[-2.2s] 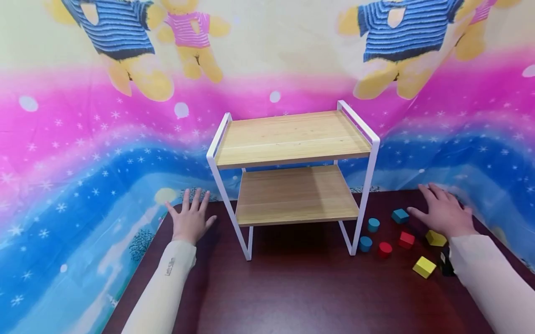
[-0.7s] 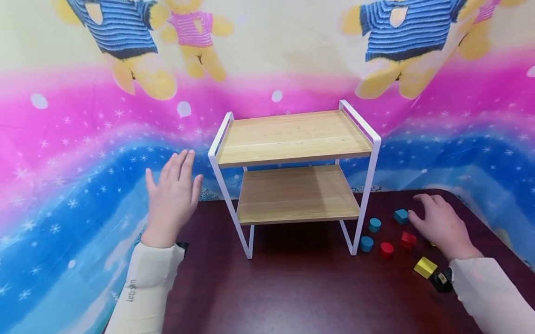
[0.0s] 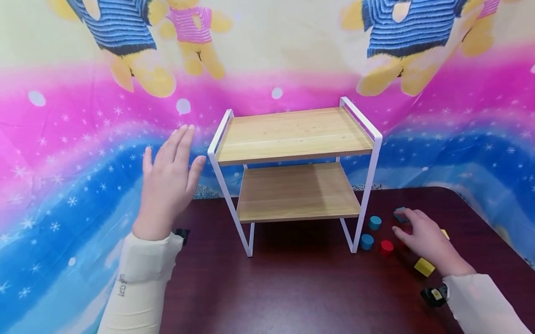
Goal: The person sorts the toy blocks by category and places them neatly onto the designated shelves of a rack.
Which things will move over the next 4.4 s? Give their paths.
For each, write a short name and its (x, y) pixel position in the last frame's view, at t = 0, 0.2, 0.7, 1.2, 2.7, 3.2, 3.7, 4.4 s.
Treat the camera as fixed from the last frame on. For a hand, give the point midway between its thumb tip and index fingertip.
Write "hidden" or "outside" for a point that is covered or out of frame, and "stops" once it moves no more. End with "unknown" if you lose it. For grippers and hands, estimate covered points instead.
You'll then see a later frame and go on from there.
red cylinder block: (386, 247) (386, 247) (386, 247) (386, 246) (386, 241) (389, 240) (391, 234) (389, 230)
left hand: (201, 143) (208, 142) (220, 147) (225, 149) unknown
right hand: (397, 223) (395, 229) (390, 239) (391, 248) (389, 242) (391, 241) (393, 236) (391, 233)

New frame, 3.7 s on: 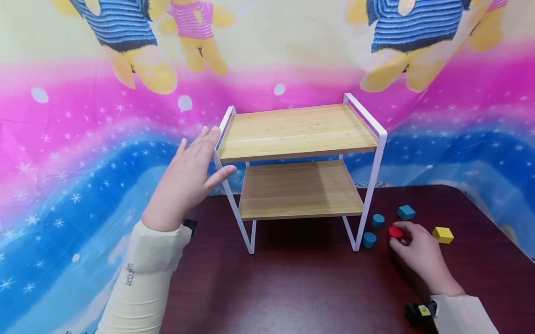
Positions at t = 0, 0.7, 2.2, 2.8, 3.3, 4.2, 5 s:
red cylinder block: (395, 233) (393, 229) (390, 224) (389, 219) (384, 216) (375, 209) (366, 199)
right hand: (397, 235) (394, 232) (392, 223) (391, 218) (387, 214) (377, 208) (367, 198)

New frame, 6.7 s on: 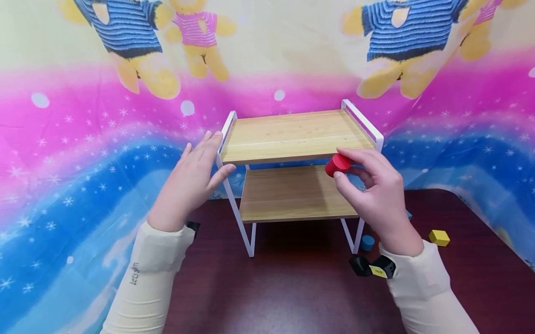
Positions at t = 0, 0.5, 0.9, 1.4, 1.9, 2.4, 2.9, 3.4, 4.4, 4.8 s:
red cylinder block: (338, 165) (329, 156) (320, 149) (308, 142) (295, 138) (283, 137) (270, 136) (258, 137) (243, 142) (240, 145)
right hand: (339, 164) (331, 154) (321, 147) (310, 141) (297, 138) (284, 135) (271, 134) (259, 135) (242, 141) (239, 145)

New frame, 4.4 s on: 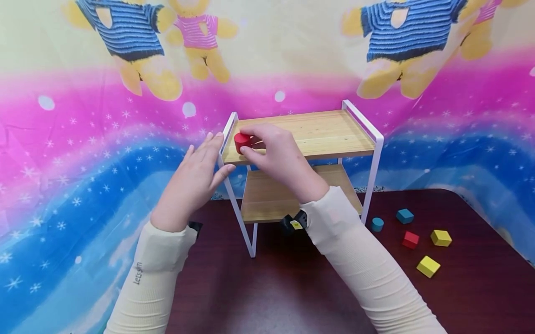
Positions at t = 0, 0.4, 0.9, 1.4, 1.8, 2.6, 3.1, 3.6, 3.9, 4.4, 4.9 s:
right hand: (241, 142) (238, 145) (239, 147) (239, 148) (242, 147) (263, 152) (288, 164) (312, 177) (327, 184) (348, 192) (369, 198)

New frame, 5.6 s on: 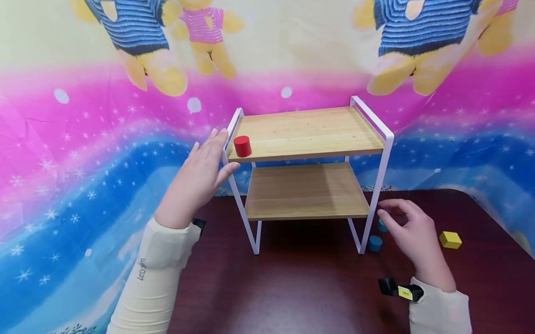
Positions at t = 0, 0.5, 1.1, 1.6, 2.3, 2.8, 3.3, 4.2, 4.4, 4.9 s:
blue cylinder block: (374, 243) (374, 243) (374, 243) (374, 243) (375, 241) (374, 241) (380, 236) (382, 230) (384, 227) (388, 222)
right hand: (384, 208) (385, 222) (382, 234) (381, 242) (380, 243) (379, 243) (384, 240) (386, 232) (386, 229) (388, 223)

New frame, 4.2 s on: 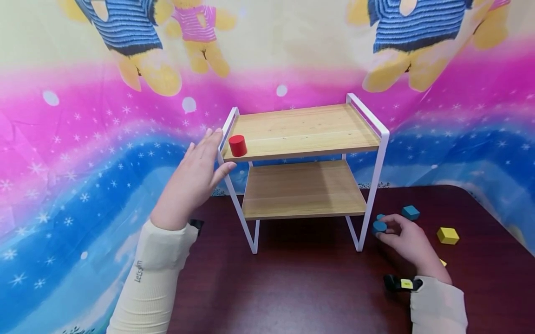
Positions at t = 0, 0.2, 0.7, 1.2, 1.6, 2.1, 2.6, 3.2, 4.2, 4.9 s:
blue cylinder block: (379, 228) (381, 225) (383, 220) (384, 217) (387, 216) (389, 214) (388, 211) (387, 209) (379, 204) (360, 201)
right hand: (383, 229) (383, 227) (386, 221) (387, 216) (388, 215) (391, 212) (390, 210) (390, 207) (381, 202) (364, 198)

